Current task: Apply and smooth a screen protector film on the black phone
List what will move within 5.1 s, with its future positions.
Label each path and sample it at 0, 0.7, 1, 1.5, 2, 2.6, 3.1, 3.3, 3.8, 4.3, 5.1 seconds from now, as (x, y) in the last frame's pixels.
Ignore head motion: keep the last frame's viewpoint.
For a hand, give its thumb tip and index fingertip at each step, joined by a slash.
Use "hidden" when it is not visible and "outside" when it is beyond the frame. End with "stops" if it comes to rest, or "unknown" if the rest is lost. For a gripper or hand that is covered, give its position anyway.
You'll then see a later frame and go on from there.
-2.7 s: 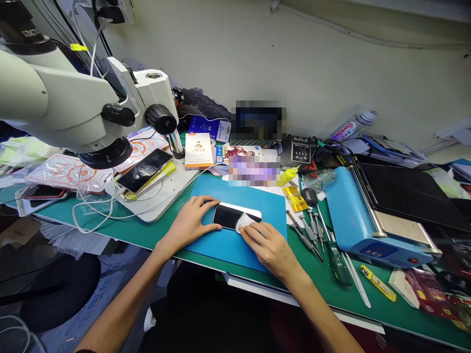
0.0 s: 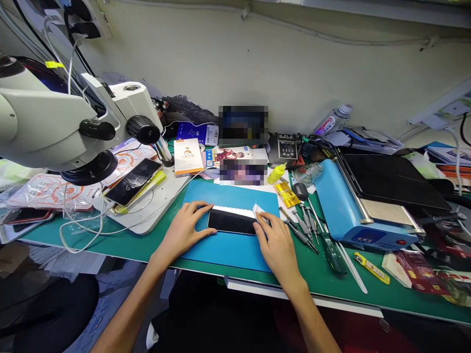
white cleaning cloth: (259, 211) (270, 208) stops
left hand: (214, 226)/(213, 204) (208, 227)/(214, 214) (205, 226)/(214, 216) (201, 226)/(215, 218) stops

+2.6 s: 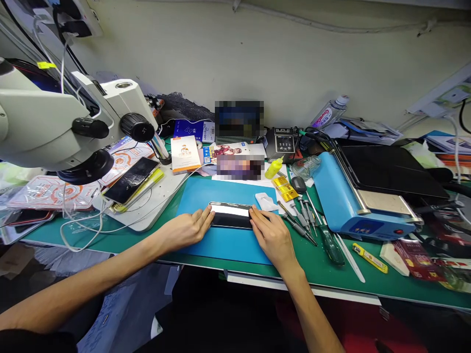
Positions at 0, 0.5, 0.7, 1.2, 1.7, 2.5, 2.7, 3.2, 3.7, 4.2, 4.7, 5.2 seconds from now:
right hand: (254, 222)/(246, 208) (254, 221)/(246, 208) (254, 221)/(247, 209) (254, 221)/(247, 209) (254, 221)/(247, 210) (255, 221)/(246, 208) (255, 221)/(246, 207) (255, 221)/(246, 209) (253, 220)/(245, 210) (242, 225)/(246, 211) stops

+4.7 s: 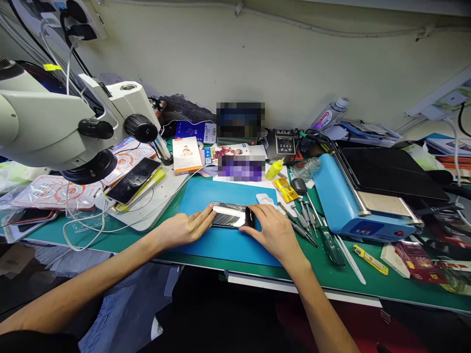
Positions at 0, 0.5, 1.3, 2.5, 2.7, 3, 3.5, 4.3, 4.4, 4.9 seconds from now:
white cleaning cloth: (266, 200) (266, 200) (266, 200) (266, 201) (266, 202) (256, 225) (244, 220) (245, 211) (244, 210) (240, 212)
clear glass screen protector: (233, 217) (233, 216) (234, 230) (194, 200) stops
left hand: (204, 222)/(214, 214) (203, 223)/(217, 215) (216, 257)/(221, 220) (197, 206)/(190, 188) (215, 227)/(217, 200) (221, 226)/(222, 198) (220, 225)/(219, 201) stops
right hand: (241, 226)/(247, 206) (240, 226)/(245, 204) (239, 244)/(245, 215) (269, 207)/(265, 196) (268, 204)/(263, 203) (256, 234)/(249, 224) (244, 230)/(244, 210) (240, 226)/(248, 203) (239, 226)/(248, 202) (235, 229)/(245, 203)

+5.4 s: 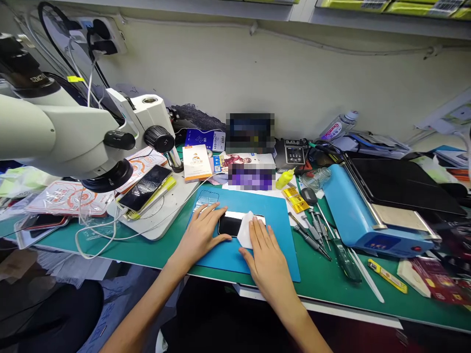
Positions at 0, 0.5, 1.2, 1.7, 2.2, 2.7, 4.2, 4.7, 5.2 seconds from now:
white cleaning cloth: (248, 229) (240, 234) (225, 217) (217, 225) (213, 234) (309, 231) (303, 224) stops
yellow needle-tip squeeze bottle: (285, 178) (285, 178) (285, 178) (285, 178) (285, 178) (285, 178) (243, 241) (257, 242) (280, 247)
left hand: (230, 235)/(228, 208) (230, 235)/(228, 208) (194, 210)/(203, 200) (194, 209)/(204, 203) (193, 211)/(204, 204) (246, 279)/(260, 280) unknown
right hand: (238, 247)/(249, 218) (231, 249)/(241, 220) (218, 237)/(228, 211) (210, 243)/(217, 215) (224, 242)/(215, 227) (308, 236)/(305, 214) (246, 247)/(242, 226) (258, 250)/(253, 227) (278, 253)/(276, 231)

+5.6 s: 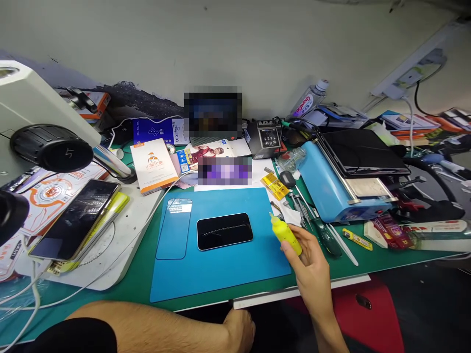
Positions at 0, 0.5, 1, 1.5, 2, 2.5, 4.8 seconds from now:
white cleaning cloth: (290, 215) (290, 215) (290, 215) (290, 216) (249, 229) (244, 228) (246, 219)
yellow needle-tip squeeze bottle: (286, 235) (267, 167) (261, 164) stops
left hand: (239, 338)/(246, 334) (246, 331)/(247, 331) (242, 332)/(248, 325) (236, 326)/(243, 324) (237, 326)/(241, 320) (242, 321)/(242, 319) unknown
right hand: (284, 241)/(289, 226) (263, 170)/(267, 161) (292, 198)/(289, 188) (294, 224)/(291, 218) (262, 241)/(253, 234) (247, 246)/(242, 229) (239, 249)/(243, 216)

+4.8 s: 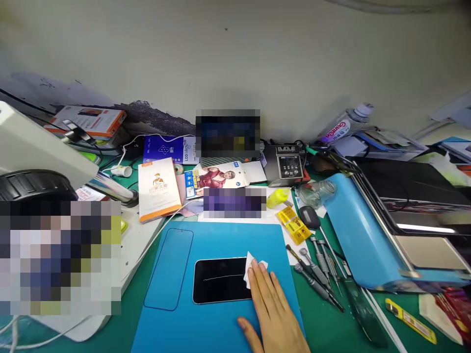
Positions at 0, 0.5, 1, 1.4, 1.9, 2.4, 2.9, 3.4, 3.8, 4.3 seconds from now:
white cleaning cloth: (252, 270) (250, 272) (248, 298) (242, 277) (237, 278) (227, 269) (218, 273) (213, 287) (202, 277) (195, 295)
right hand: (240, 311)/(248, 270) (239, 312)/(248, 274) (243, 329)/(246, 294) (232, 307)/(236, 268) (230, 311)/(232, 274) (221, 309)/(224, 272) (212, 315)/(215, 275) (204, 325)/(208, 281) (192, 324)/(197, 277) (183, 335)/(189, 287)

